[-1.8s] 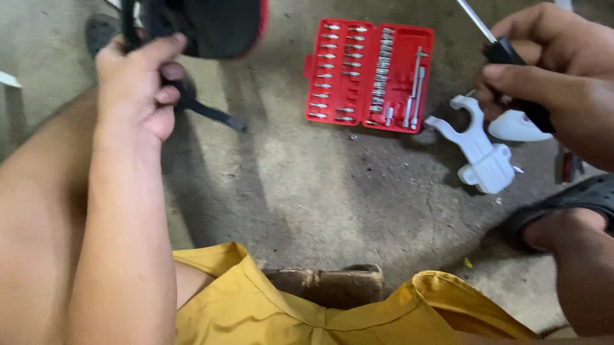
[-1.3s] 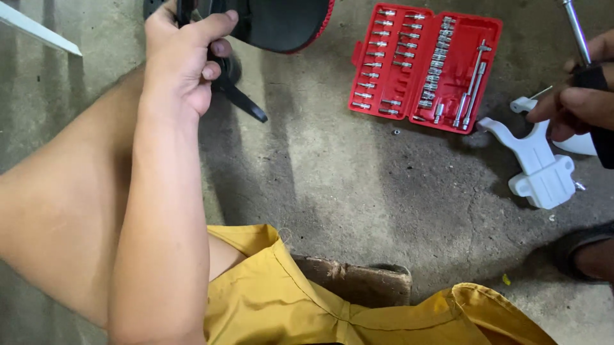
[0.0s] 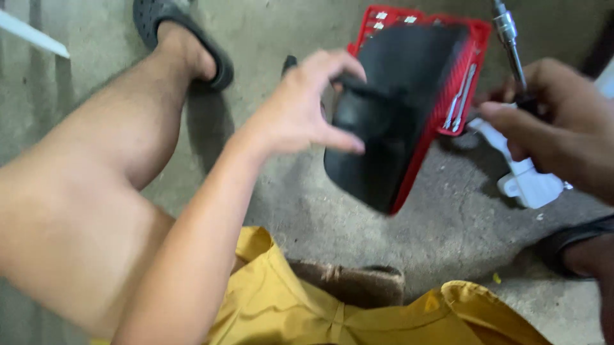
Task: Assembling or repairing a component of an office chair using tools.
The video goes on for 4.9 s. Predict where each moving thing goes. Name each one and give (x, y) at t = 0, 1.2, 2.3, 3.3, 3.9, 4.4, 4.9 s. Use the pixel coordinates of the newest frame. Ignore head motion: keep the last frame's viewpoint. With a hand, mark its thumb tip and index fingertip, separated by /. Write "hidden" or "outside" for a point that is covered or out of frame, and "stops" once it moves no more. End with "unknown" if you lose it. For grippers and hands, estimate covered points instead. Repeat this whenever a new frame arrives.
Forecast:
black and red chair headrest with bracket: (393, 115) (422, 116) (359, 126) (374, 128) (366, 116) (362, 99) (376, 119)
black-handled socket screwdriver: (523, 91) (538, 94) (456, 137) (446, 162) (438, 138) (446, 145) (455, 165)
left hand: (358, 141)/(356, 77) (388, 107)/(377, 104) (328, 81)/(321, 98) (335, 62)/(330, 88) (314, 37)/(317, 65) (323, 23)/(324, 61) (331, 49)/(330, 77)
right hand: (489, 112)/(507, 104) (493, 100)/(514, 93) (465, 159)/(447, 134) (457, 163)/(442, 167) (470, 160)/(441, 132) (465, 148)/(479, 183) (485, 138)/(489, 195)

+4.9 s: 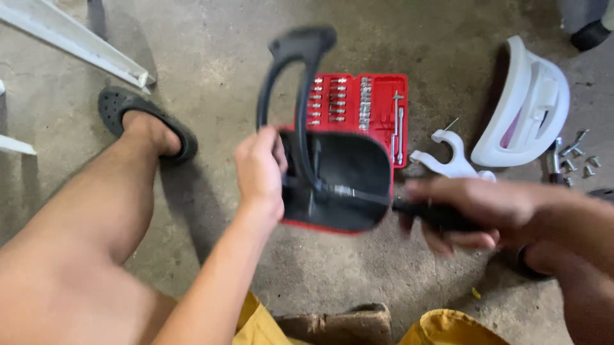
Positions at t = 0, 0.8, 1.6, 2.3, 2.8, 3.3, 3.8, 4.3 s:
black and red chair headrest with bracket: (321, 177) (324, 230) (353, 244) (353, 236) (352, 241) (344, 229) (340, 223) (338, 221)
black-handled socket screwdriver: (395, 204) (387, 250) (424, 240) (426, 243) (423, 254) (413, 247) (415, 244) (415, 239)
left hand: (271, 127)/(274, 150) (292, 194)/(294, 212) (324, 205)/(339, 220) (333, 189)/(345, 209) (334, 191)/(343, 210) (328, 180)/(337, 200) (321, 174)/(331, 194) (321, 174)/(331, 194)
right hand: (412, 178)/(429, 226) (385, 234)/(396, 275) (424, 250)/(437, 239) (425, 261)/(433, 243) (428, 260)/(428, 265) (412, 260)/(424, 249) (415, 262)/(428, 239) (412, 253)/(424, 235)

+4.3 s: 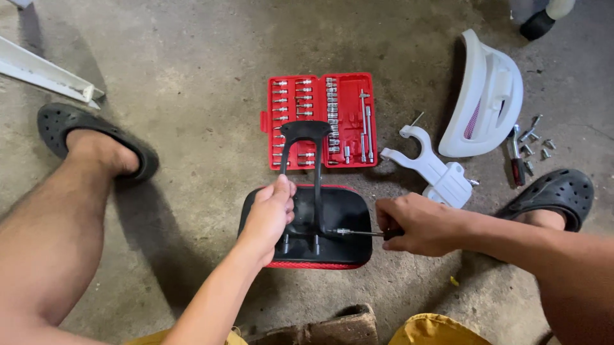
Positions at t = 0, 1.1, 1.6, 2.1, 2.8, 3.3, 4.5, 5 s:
black and red chair headrest with bracket: (307, 224) (300, 219) (297, 217) (283, 212) (257, 212) (265, 217) (249, 214) (249, 214)
black-handled socket screwdriver: (384, 234) (374, 226) (371, 223) (380, 215) (389, 218) (396, 219) (393, 211) (417, 223)
small dark headrest screw: hidden hidden hidden (339, 211) (367, 218) (357, 213) (343, 209) (335, 201)
left hand: (285, 177)/(297, 197) (280, 172)/(293, 193) (273, 170)/(287, 191) (276, 176)/(284, 196) (317, 203)/(294, 214) (281, 187)/(266, 197) (337, 210)/(339, 205) (337, 215)/(334, 209)
right hand: (382, 249)/(392, 229) (376, 235)/(367, 222) (377, 238)/(371, 224) (385, 226)/(383, 217) (395, 221)/(402, 220) (412, 223)/(398, 217) (405, 218)/(389, 207) (431, 230)/(411, 218)

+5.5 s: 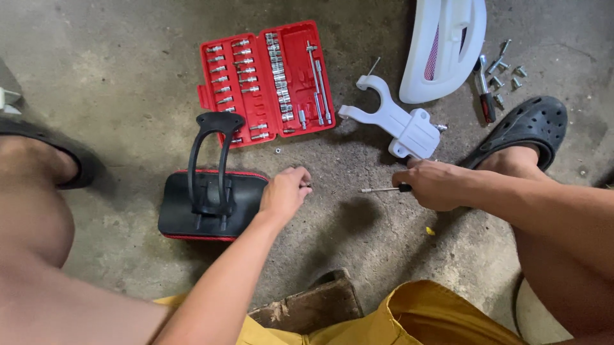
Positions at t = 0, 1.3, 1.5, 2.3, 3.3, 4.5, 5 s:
black and red chair headrest with bracket: (213, 201) (256, 195) (306, 190) (327, 185) (325, 178) (314, 162) (311, 161)
black-handled socket screwdriver: (400, 188) (376, 199) (396, 209) stops
left hand: (309, 192)/(306, 180) (250, 168)/(213, 161) (289, 163)/(253, 152) (230, 169)/(253, 175) (263, 160)/(280, 172) (286, 163)/(258, 169) (289, 159)/(267, 166)
right hand: (422, 192)/(399, 185) (363, 187)/(362, 172) (334, 175)/(339, 170) (342, 164)/(350, 171) (342, 162)/(347, 165) (351, 144)/(353, 101) (332, 173)/(338, 150)

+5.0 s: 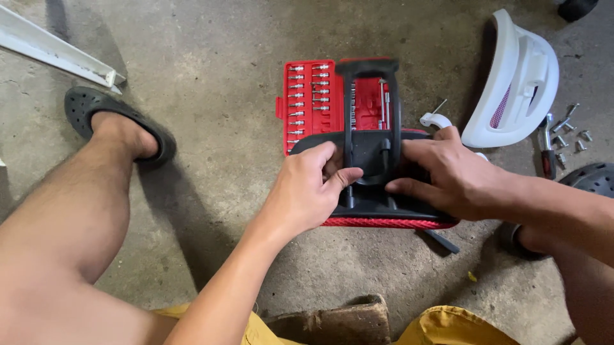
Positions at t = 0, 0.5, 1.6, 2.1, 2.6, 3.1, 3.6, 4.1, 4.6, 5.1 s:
black and red chair headrest with bracket: (372, 177) (375, 165) (367, 183) (371, 187) (376, 197) (373, 201) (374, 186) (341, 213) (356, 112) (372, 110)
left hand: (357, 171)/(334, 175) (355, 185)/(344, 163) (334, 168)/(317, 170) (329, 166)/(320, 167) (323, 161)/(327, 162) (318, 160)/(327, 152) (335, 163)/(324, 158) (346, 194)/(327, 184) (333, 155)/(289, 86) (338, 184)/(301, 97)
right hand: (393, 192)/(400, 172) (398, 187)/(409, 134) (386, 186)/(383, 162) (402, 182)/(389, 165) (422, 177)/(392, 163) (416, 187)/(390, 162) (396, 177)/(413, 138) (409, 220)/(348, 134) (387, 189)/(414, 134) (402, 197)/(424, 142)

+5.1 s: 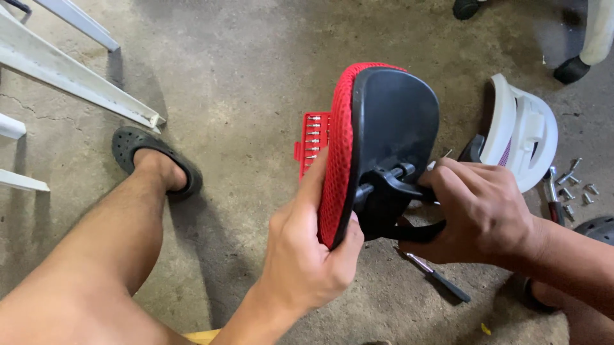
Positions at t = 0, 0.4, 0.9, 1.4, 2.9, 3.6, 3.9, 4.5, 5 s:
black and red chair headrest with bracket: (379, 158) (381, 160) (349, 186) (345, 215) (332, 158) (328, 165) (330, 160) (334, 163) (321, 151)
left hand: (350, 217)/(322, 148) (351, 226)/(331, 147) (324, 211)/(321, 153) (290, 168)/(330, 172) (361, 208)/(349, 171) (308, 194)/(305, 167) (333, 204)/(343, 173) (334, 213)/(340, 175) (318, 199)/(329, 165)
right hand: (408, 235)/(425, 186) (405, 234)/(427, 189) (402, 246)/(403, 175) (420, 204)/(427, 149) (406, 173)/(417, 198) (388, 209)/(421, 189) (398, 190)/(416, 172) (401, 198)/(423, 175) (395, 212)/(425, 175)

